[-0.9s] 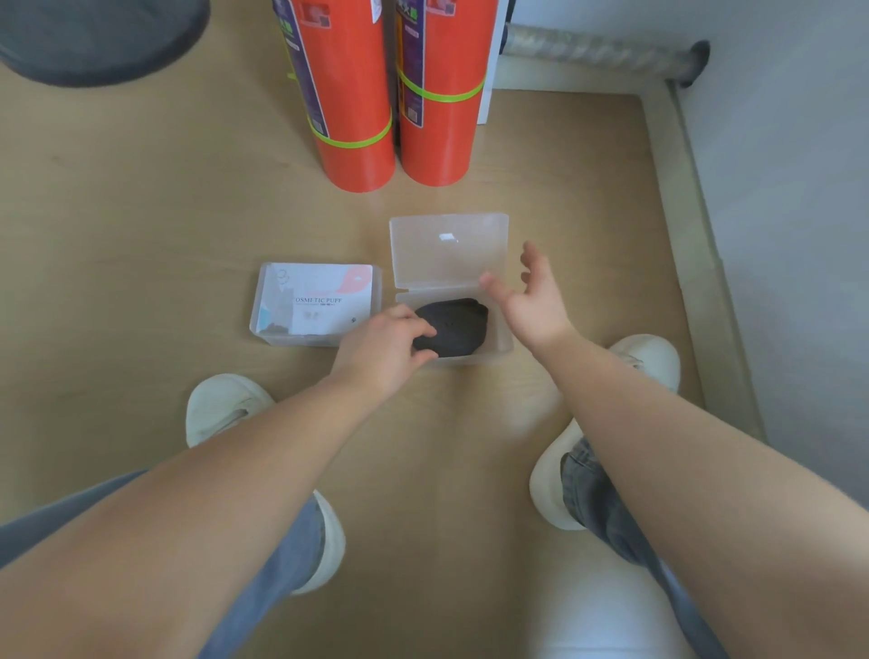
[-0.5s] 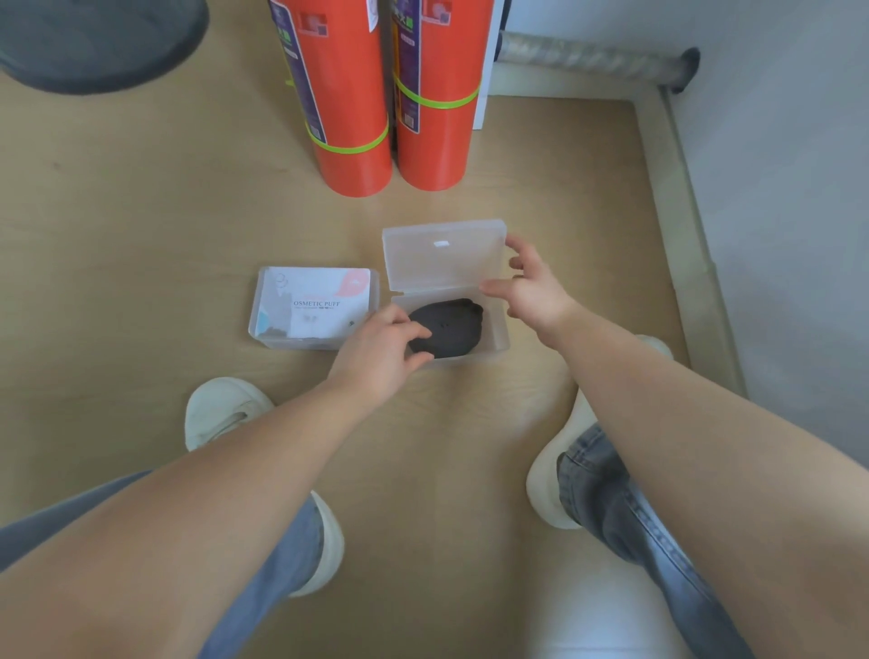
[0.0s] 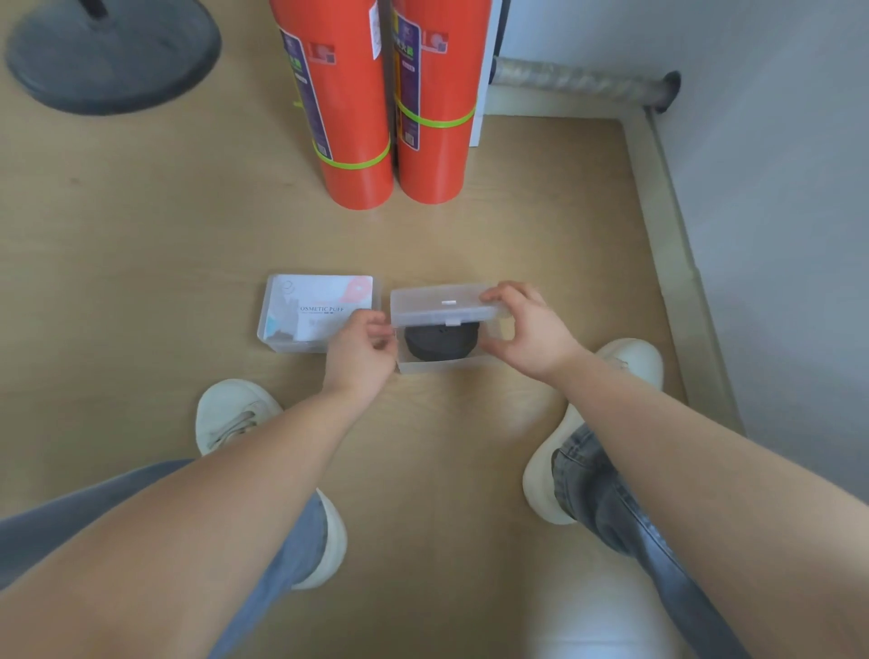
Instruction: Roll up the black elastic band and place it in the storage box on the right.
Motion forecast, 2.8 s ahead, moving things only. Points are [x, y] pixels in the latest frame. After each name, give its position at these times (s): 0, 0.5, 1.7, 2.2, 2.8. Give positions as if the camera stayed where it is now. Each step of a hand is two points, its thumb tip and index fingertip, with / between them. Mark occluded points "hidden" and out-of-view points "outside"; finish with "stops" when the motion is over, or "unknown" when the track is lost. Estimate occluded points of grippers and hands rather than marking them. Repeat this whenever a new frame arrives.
left hand: [390, 336]/[387, 317] [432, 364]/[421, 344] [422, 381]/[416, 361] [397, 385]/[412, 359] [427, 353]/[426, 315]
right hand: [483, 341]/[483, 301] [478, 352]/[485, 340] [465, 358]/[473, 344] [467, 361]/[468, 333] [483, 391]/[472, 371]

